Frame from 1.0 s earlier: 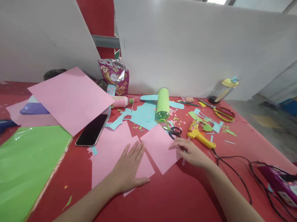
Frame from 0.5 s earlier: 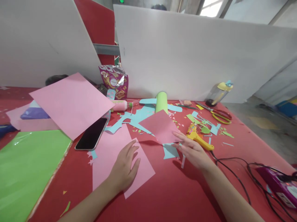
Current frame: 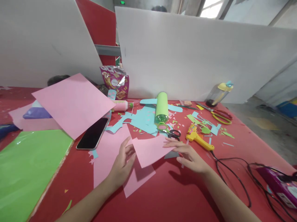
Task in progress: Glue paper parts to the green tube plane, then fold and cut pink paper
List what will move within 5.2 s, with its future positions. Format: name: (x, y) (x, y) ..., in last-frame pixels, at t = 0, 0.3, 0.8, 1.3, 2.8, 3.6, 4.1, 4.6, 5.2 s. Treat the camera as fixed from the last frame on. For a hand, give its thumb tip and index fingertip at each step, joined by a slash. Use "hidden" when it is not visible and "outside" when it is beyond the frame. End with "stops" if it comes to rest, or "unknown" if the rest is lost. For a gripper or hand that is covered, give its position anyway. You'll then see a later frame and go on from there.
small pink paper sheet: (152, 150) (151, 151) (153, 150) (154, 146) (155, 154) (155, 155) (157, 151) (149, 161) (151, 163)
left hand: (136, 152)/(131, 137) (134, 152)/(140, 153) (136, 153)/(139, 150) (134, 150)/(127, 140) (137, 152)/(134, 156) (136, 150)/(135, 151) (139, 154)/(137, 160) (140, 157)/(140, 160) (151, 173)/(151, 165)
right hand: (177, 158)/(171, 153) (179, 163)/(172, 167) (177, 144)/(175, 140) (175, 144)/(175, 144) (173, 146)/(173, 145) (171, 149)/(176, 150) (172, 145)/(176, 150) (161, 172)/(152, 154) (156, 168)/(162, 139)

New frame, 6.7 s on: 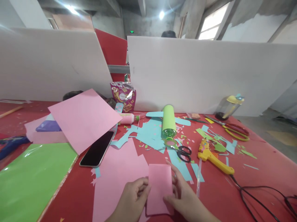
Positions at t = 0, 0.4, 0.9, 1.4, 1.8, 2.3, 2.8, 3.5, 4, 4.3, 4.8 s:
small pink paper sheet: (160, 189) (160, 188) (162, 188) (161, 187) (159, 192) (158, 191) (158, 193) (158, 195) (158, 184) (157, 174) (157, 179)
right hand: (165, 201)/(165, 162) (162, 200)/(158, 175) (164, 196)/(157, 178) (166, 199)/(161, 189) (165, 195)/(164, 194) (168, 191)/(168, 192) (167, 189)/(168, 190) (167, 187)/(165, 187) (164, 173)/(167, 176) (164, 165)/(166, 168) (163, 167)/(167, 170)

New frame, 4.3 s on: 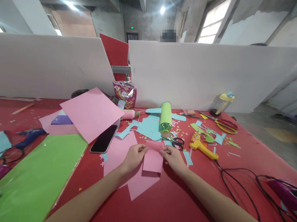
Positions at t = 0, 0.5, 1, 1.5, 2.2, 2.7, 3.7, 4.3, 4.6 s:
small pink paper sheet: (154, 157) (153, 161) (152, 163) (152, 163) (156, 149) (152, 156) (153, 162) (152, 166) (153, 165)
left hand: (148, 148)/(146, 154) (149, 150)/(146, 157) (148, 151)/(146, 157) (148, 152)/(144, 158) (143, 142)/(147, 148) (149, 151)/(148, 160) (150, 153)/(141, 162) (151, 156)/(145, 165) (151, 155)/(146, 165)
right hand: (159, 151)/(161, 153) (159, 152)/(162, 155) (159, 153)/(162, 154) (161, 148)/(164, 154) (161, 152)/(161, 158) (157, 152)/(159, 155) (158, 152)/(163, 160) (158, 154)/(161, 156) (160, 151)/(162, 156)

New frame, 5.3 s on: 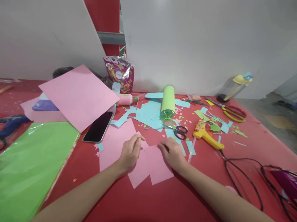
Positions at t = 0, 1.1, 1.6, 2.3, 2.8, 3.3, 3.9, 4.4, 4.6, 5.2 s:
small pink paper sheet: (159, 164) (157, 155) (157, 153) (154, 160) (152, 160) (152, 160) (151, 157) (153, 145) (152, 146) (149, 151)
left hand: (140, 140)/(145, 143) (148, 146)/(143, 156) (144, 141)/(143, 148) (143, 147)/(141, 155) (139, 147)/(140, 154) (139, 148)/(140, 154) (141, 140)/(136, 149) (143, 142)/(141, 153) (143, 143)/(139, 153) (147, 150)/(147, 153)
right hand: (161, 143)/(160, 149) (166, 139)/(167, 133) (167, 140)/(167, 132) (160, 146)/(158, 148) (161, 148)/(158, 150) (159, 150)/(155, 141) (163, 145)/(154, 140) (159, 147)/(159, 147) (161, 144)/(160, 139) (159, 145)/(157, 143)

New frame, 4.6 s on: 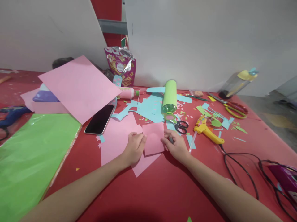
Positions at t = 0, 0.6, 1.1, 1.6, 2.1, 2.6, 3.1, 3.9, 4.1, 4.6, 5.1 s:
left hand: (145, 135)/(141, 145) (148, 143)/(148, 145) (150, 149)/(157, 144) stops
right hand: (163, 137)/(161, 132) (160, 139)/(158, 136) (164, 146)/(162, 149) (167, 152)/(161, 144) (165, 146)/(159, 139) (163, 141)/(158, 134) (161, 138)/(157, 131) (165, 141)/(159, 137) (168, 148)/(161, 141) (176, 164)/(165, 154) (167, 160)/(163, 152)

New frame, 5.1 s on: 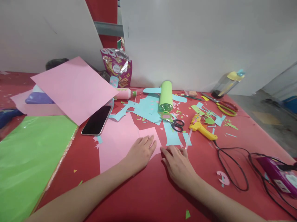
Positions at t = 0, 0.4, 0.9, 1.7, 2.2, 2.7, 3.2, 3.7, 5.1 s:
small pink paper sheet: (151, 141) (150, 140) (152, 143) (148, 145) (152, 147) (154, 145) (156, 151) stops
left hand: (148, 150)/(155, 142) (148, 150)/(155, 141) (148, 147)/(154, 142) (141, 138)/(143, 131) (145, 140)/(150, 141) (145, 143)/(151, 139) (147, 144)/(150, 141) (147, 143)/(150, 137) (151, 149)/(149, 135)
right hand: (164, 157)/(161, 150) (160, 142)/(157, 136) (153, 132)/(147, 125) (150, 135)/(146, 133) (157, 135)/(153, 135) (164, 123)/(161, 128) (162, 134)/(161, 132) (164, 132)/(162, 132) (167, 140)/(162, 135)

